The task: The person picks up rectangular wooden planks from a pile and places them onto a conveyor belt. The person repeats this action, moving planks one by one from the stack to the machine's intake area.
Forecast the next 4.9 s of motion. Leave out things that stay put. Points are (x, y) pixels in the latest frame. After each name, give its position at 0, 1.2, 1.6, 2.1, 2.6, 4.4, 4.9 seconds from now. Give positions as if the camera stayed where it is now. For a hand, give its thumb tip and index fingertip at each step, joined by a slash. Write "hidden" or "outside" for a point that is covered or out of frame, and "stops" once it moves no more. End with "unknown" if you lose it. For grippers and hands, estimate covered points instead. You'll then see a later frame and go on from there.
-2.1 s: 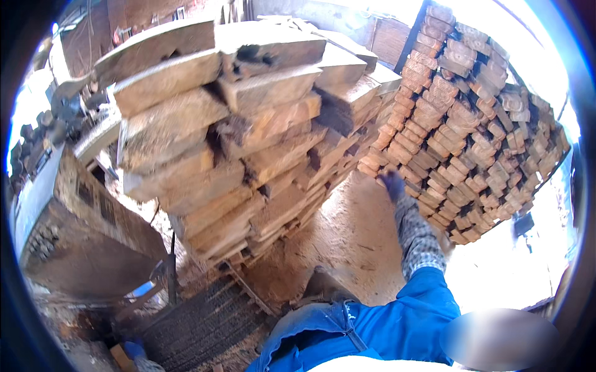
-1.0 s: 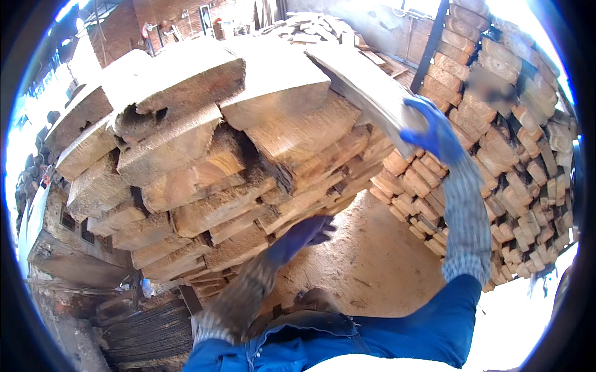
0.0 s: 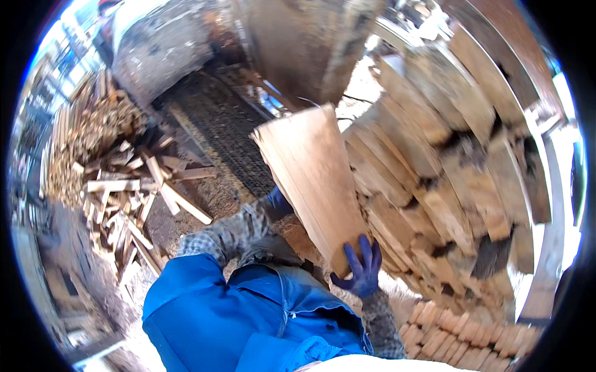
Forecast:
narrow wooden plank: (312, 181) (206, 87) (208, 91) (214, 94) (220, 77) hidden hidden
left hand: (295, 159)/(314, 166) (229, 114)/(209, 96) (215, 105)/(206, 95) (223, 115)/(216, 106) (307, 106)/(309, 86) outside (471, 7)/(462, 12)
right hand: (333, 275)/(346, 247) (295, 188)/(297, 180) (320, 194)/(327, 184) (512, 206)/(533, 211) (523, 149)/(538, 145) (517, 84)/(527, 89) (520, 87)/(530, 95)

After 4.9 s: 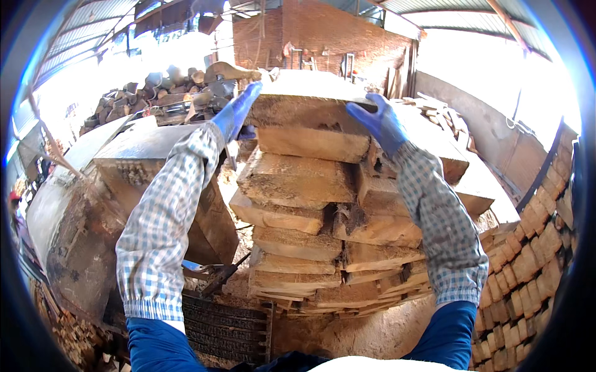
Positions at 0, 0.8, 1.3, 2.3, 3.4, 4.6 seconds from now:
wide wooden plank: (303, 102) (261, 293) (199, 340) (137, 301) (116, 296) (116, 296)
rough wooden plank with a knot hole: (419, 144) (419, 144) (419, 144) (419, 144) (419, 144) (428, 196)
left hand: (256, 80)/(257, 88) (204, 312)/(219, 299) (197, 371)/(200, 363) (174, 311)/(153, 301) (211, 256)/(205, 234) (338, 216)/(343, 197)
right hand: (347, 107)/(366, 96) (323, 288)/(320, 266) (212, 307)/(211, 305) (256, 335)/(256, 323) (374, 220)/(387, 205) (458, 210)/(440, 201)

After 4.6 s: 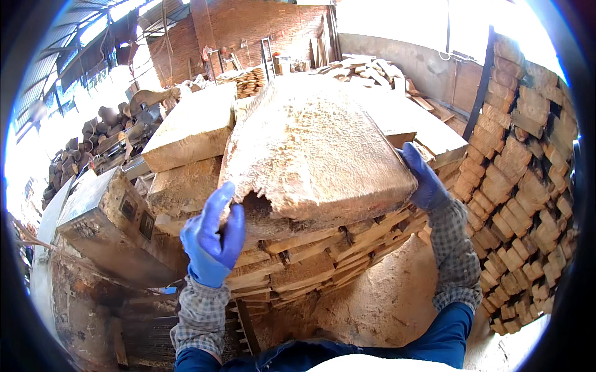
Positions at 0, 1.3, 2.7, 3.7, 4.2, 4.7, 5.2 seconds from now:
rough wooden plank with a knot hole: (312, 149) (210, 350) (140, 331) (129, 342) stops
rectangular wooden plank: (191, 126) (191, 126) (191, 126) (225, 103) (232, 105) (225, 109) (132, 219)
left hand: (239, 208)/(234, 185) (184, 371)/(185, 360) (165, 333)/(153, 329) (181, 122)/(194, 116) (192, 116)/(198, 113) (184, 103)/(199, 114) (150, 165)/(175, 170)
right hand: (410, 153)/(389, 149) (242, 336)/(236, 311) (167, 335)/(162, 325) (289, 101)/(296, 97) (254, 129)/(297, 118) (272, 117)/(291, 121) (336, 166)/(330, 157)

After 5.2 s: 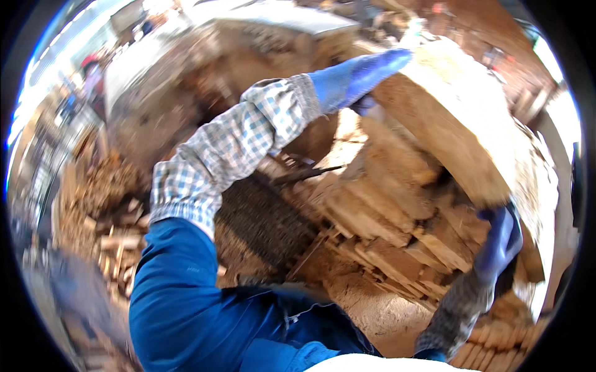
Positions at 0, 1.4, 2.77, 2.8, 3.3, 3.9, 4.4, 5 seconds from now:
rectangular wooden plank: (452, 121) (236, 199) (203, 169) (202, 169) (190, 155) stops
thick bark-edged wooden plank: (400, 149) (400, 149) (400, 149) (400, 149) (400, 149) (466, 124) (334, 175) (276, 223)
left hand: (405, 60)/(403, 79) (224, 209)/(209, 197) (233, 197)/(224, 179) (230, 195)/(222, 177) (373, 176)/(388, 143) (422, 137)/(451, 118) (238, 206)/(237, 204) (195, 190)/(192, 175)
right hand: (498, 210)/(497, 199) (304, 247)/(302, 248) (372, 238)/(371, 234) (380, 239)/(380, 234) (452, 247)/(457, 242) (380, 232)/(372, 230) (361, 164)/(344, 160) (359, 237)/(350, 242)

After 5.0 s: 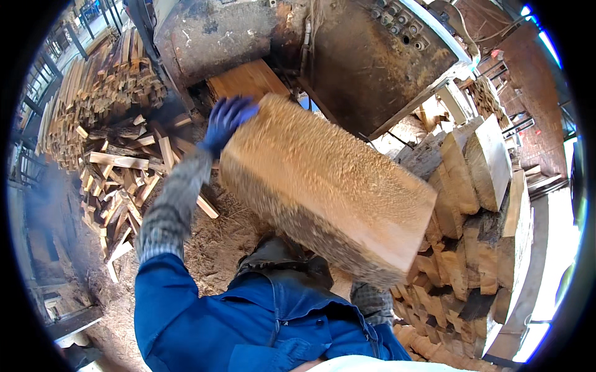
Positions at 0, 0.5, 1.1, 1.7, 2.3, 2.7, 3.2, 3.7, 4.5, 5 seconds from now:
thick bark-edged wooden plank: (326, 191) (298, 179) (292, 161) (287, 146) (292, 145) (279, 133) (278, 131) (272, 129) (270, 120) (264, 121)
reddish-grained wooden plank: (512, 251) (512, 251) (512, 251) (512, 251) (512, 251) (512, 251) (513, 245) (516, 231) (518, 228) (512, 226)
left hand: (248, 122)/(254, 104) (262, 171)/(245, 160) (260, 136)/(237, 128) (322, 211)/(331, 193) (316, 202)/(320, 186) (304, 189)/(309, 174) (303, 187)/(308, 170) (300, 185)/(306, 165) (302, 174)/(306, 158) (298, 169)/(301, 152)
right hand: (378, 231)/(367, 231) (359, 233)/(343, 234) (349, 196)/(343, 193) (349, 237)/(341, 237) (365, 219)/(362, 215) (503, 260)/(517, 265) (515, 282)/(512, 287) (507, 274)/(507, 279) (505, 229)/(528, 209) (501, 238)/(522, 218)

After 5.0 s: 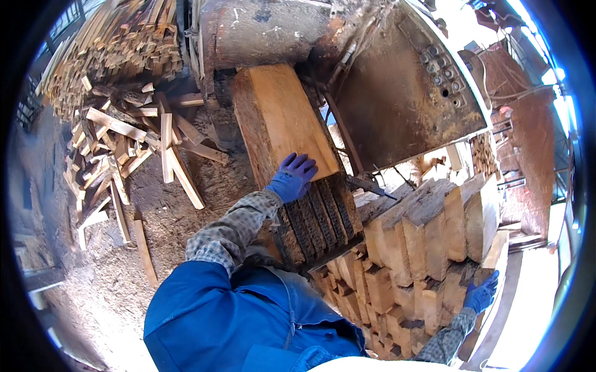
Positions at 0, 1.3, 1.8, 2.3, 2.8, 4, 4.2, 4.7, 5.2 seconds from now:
thick bark-edged wooden plank: (284, 126) (280, 107) stops
reddish-grained wooden plank: (489, 274) (473, 295) (414, 299) (373, 231) (315, 229) (315, 204) (314, 201) (306, 194) (306, 189)
left hand: (309, 184)/(317, 168) (494, 290)/(489, 270) (414, 301)/(405, 282) (351, 213)/(344, 205) (256, 168)/(242, 162) (279, 142)/(242, 138) (282, 136)/(242, 134) (264, 120)/(234, 118) (267, 119)/(236, 114)
right hand: (478, 283)/(501, 270) (473, 333)/(473, 323) (420, 328)/(423, 320) (399, 245)/(415, 220) (364, 279)/(373, 277) (340, 267)/(348, 258) (342, 263)/(340, 259) (343, 253)/(352, 248) (346, 230)/(360, 222)

